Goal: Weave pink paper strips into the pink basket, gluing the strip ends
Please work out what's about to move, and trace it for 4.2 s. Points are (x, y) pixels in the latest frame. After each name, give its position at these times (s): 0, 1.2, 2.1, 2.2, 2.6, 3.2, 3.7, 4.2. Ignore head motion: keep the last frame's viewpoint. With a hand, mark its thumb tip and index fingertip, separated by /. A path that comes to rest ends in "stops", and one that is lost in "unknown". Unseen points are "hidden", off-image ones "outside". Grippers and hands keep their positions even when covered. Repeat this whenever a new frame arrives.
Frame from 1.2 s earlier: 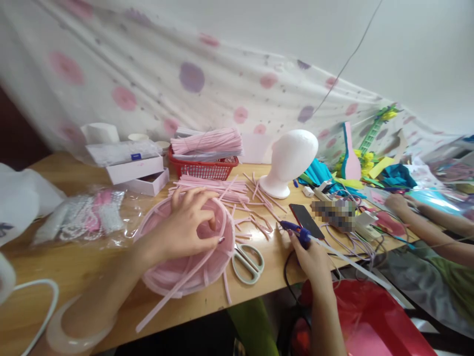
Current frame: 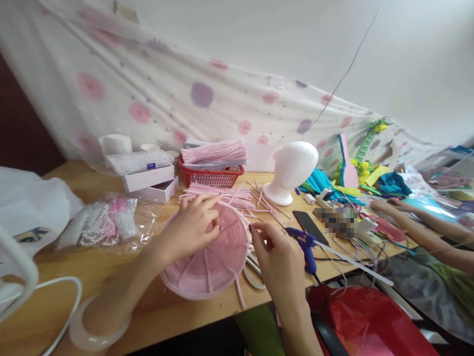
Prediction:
pink woven basket: (205, 251) (201, 263) (193, 266) (194, 267) (190, 267) (188, 268) stops
left hand: (214, 224)/(212, 231) (194, 229)/(197, 238) (174, 245)/(169, 230) (173, 249)/(170, 238) (169, 247)/(163, 240) (170, 246)/(165, 242) (158, 256)/(162, 243) (150, 260)/(157, 243)
right hand: (258, 229)/(251, 232) (243, 237)/(237, 235) (231, 245)/(229, 242) (229, 245)/(228, 243) (225, 248)/(224, 246) (217, 253)/(219, 247) (220, 253)/(221, 250) (215, 253)/(213, 258)

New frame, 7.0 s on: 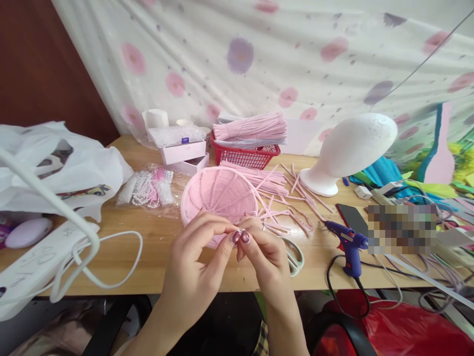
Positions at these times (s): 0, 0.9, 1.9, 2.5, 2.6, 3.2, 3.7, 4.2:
left hand: (230, 231)/(238, 241) (230, 225)/(241, 235) (245, 259)/(238, 263) (245, 265)/(237, 267) (244, 264)/(236, 267) (238, 259)/(242, 257) (231, 254)/(240, 269) (230, 255)/(236, 265)
right hand: (241, 234)/(240, 266) (247, 236)/(242, 271) (242, 257)/(244, 310) (243, 264)/(245, 317) (242, 266)/(244, 321) (241, 260)/(244, 302) (242, 261)/(245, 291) (241, 261)/(240, 290)

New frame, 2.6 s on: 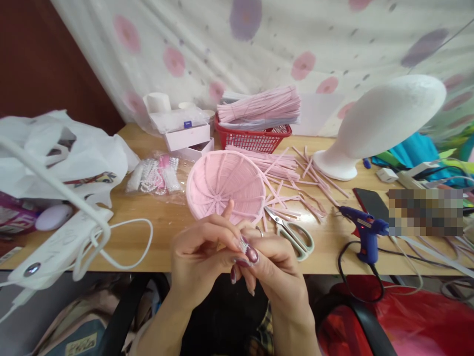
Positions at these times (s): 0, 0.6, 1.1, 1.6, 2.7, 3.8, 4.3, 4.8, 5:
left hand: (248, 250)/(240, 252) (243, 244)/(246, 242) (235, 239)/(244, 254) (234, 240)/(241, 250) (230, 239)/(238, 253) (237, 246)/(237, 243) (223, 244)/(235, 252) (172, 233)/(186, 258) (167, 213)/(169, 234)
right hand: (246, 252)/(248, 303) (246, 245)/(249, 285) (247, 246)/(250, 275) (246, 246)/(245, 274) (243, 249)/(242, 278) (245, 247)/(231, 253) (236, 249)/(236, 265) (276, 233)/(258, 231) (300, 218)/(282, 233)

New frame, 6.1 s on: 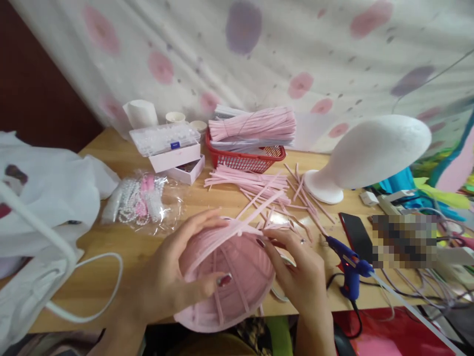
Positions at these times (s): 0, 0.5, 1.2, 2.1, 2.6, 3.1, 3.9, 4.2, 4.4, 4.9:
pink woven basket: (224, 277) (222, 274) (222, 272) (218, 267) (219, 265) (219, 265) (218, 265) (214, 266) stops
left hand: (221, 270)/(214, 212) (220, 300)/(218, 222) (218, 309)/(224, 245) (209, 274)/(223, 254) (201, 266)/(226, 249) (200, 272)/(217, 255) (195, 267)/(223, 251) (197, 250)/(179, 208) (204, 249)/(187, 209) (198, 253)/(185, 211)
right hand: (269, 242)/(264, 240) (265, 246)/(258, 239) (265, 248)/(246, 246) (263, 247)/(246, 245) (257, 253)/(239, 249) (258, 252)/(237, 248) (258, 251)/(240, 247) (261, 252)/(247, 250) (262, 254)/(247, 252) (265, 251)/(254, 253)

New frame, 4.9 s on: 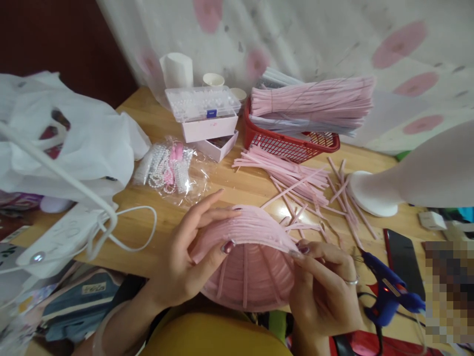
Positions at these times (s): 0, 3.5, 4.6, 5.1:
left hand: (227, 240)/(218, 192) (215, 260)/(215, 240) (246, 241)/(250, 249) (253, 242)/(251, 253)
right hand: (299, 254)/(290, 256) (296, 266)/(284, 267) (342, 296)/(336, 308) (370, 282)/(381, 301)

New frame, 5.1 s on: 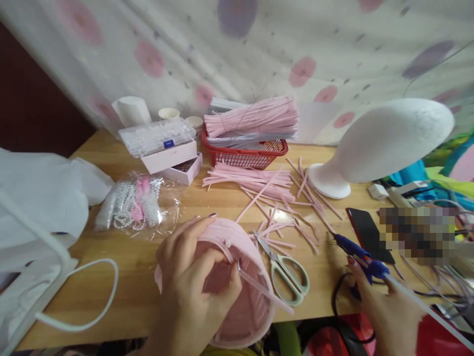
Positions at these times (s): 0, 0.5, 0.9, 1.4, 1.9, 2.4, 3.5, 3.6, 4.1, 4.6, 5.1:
pink woven basket: (221, 282) (218, 282) (220, 283) (221, 283) (221, 282) (222, 282) (236, 273) stops
blue hot glue gun: (364, 262) (348, 277) (308, 315) (312, 319) (324, 326) (334, 332) (354, 302) (353, 300) (359, 293) (358, 294) (360, 302)
left hand: (225, 256)/(224, 268) (233, 255)/(231, 263) (242, 262)/(238, 267) (242, 261)/(240, 262) (243, 258)/(240, 262) (242, 254)/(238, 263) (265, 235)/(263, 246) stops

